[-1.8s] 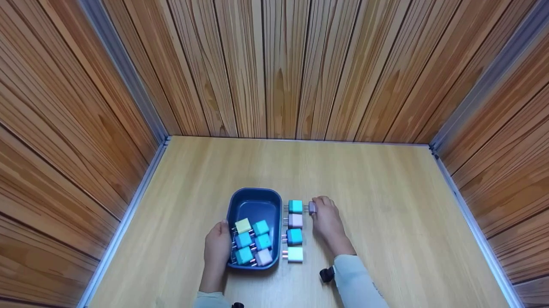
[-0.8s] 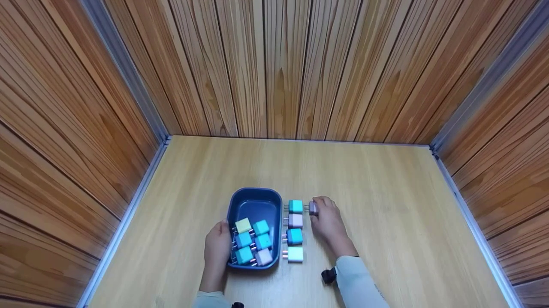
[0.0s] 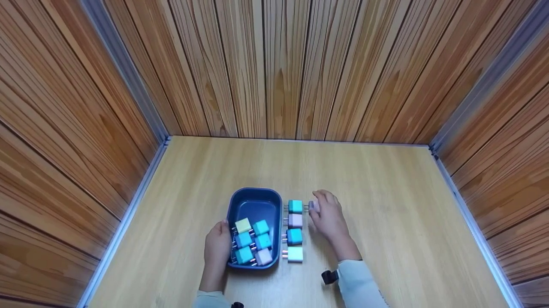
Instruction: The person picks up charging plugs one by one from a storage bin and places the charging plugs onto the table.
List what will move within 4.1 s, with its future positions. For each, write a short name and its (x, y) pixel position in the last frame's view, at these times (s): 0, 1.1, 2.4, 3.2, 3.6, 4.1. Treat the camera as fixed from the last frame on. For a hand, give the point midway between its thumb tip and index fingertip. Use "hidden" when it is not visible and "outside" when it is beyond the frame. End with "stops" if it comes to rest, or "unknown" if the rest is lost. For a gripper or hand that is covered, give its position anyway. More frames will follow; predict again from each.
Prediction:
right hand: (316, 200) (291, 205) (264, 234) (261, 248) stops

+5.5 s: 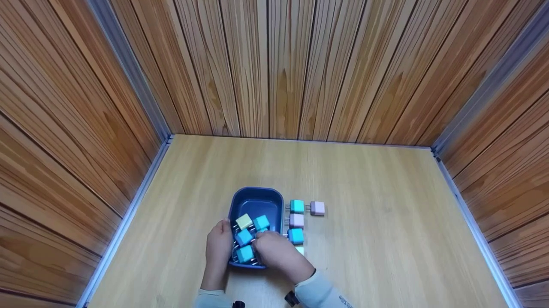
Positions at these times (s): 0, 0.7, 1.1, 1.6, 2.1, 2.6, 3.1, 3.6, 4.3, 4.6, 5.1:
pink charging plug: hidden hidden hidden hidden (263, 247) (267, 243) (275, 236) (283, 230) (296, 223) (303, 221) (310, 218)
right hand: (259, 252) (258, 253) (259, 253) (260, 253) (263, 248) (265, 244) (273, 236) (281, 229) (294, 220) (302, 219) (309, 216)

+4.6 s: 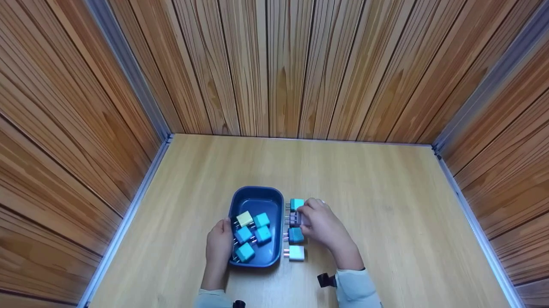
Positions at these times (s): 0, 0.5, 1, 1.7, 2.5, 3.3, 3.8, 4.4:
pink charging plug: (304, 220) (310, 217) (314, 216) (316, 217) stops
right hand: (303, 217) (309, 215) (315, 214) (319, 215) (318, 217) (318, 218) (317, 217) (312, 215)

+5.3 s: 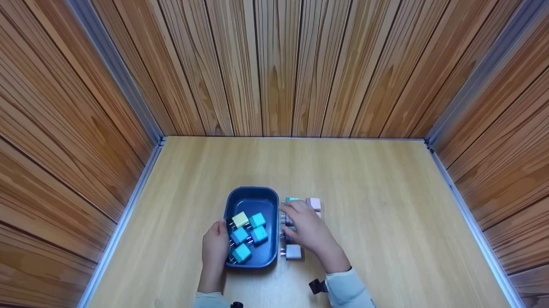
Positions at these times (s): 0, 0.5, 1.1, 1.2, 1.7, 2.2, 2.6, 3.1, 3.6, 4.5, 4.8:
right hand: (283, 218) (264, 230) (248, 245) (247, 248) (244, 249) (238, 252) (237, 253) (238, 254) (239, 256) (239, 252) (239, 247)

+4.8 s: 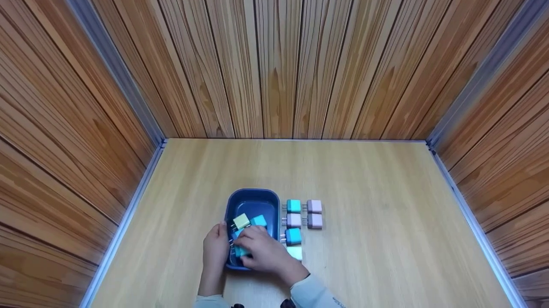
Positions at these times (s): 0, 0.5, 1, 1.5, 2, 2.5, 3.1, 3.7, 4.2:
teal charging plug: (242, 252) (251, 244) (260, 240) (276, 233) (293, 231) (308, 231) (314, 232) (312, 235) (312, 237)
right hand: (240, 250) (248, 242) (257, 239) (273, 231) (292, 229) (306, 228) (314, 230) (313, 233) (313, 234)

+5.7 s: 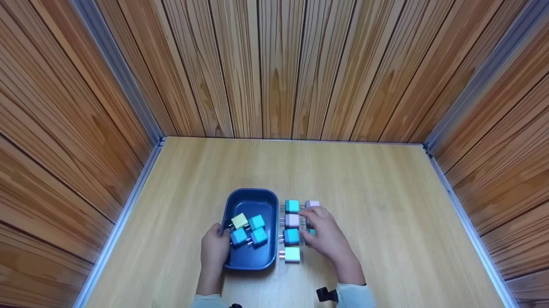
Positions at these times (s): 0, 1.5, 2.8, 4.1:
right hand: (302, 221) (255, 238) (253, 233) (256, 240)

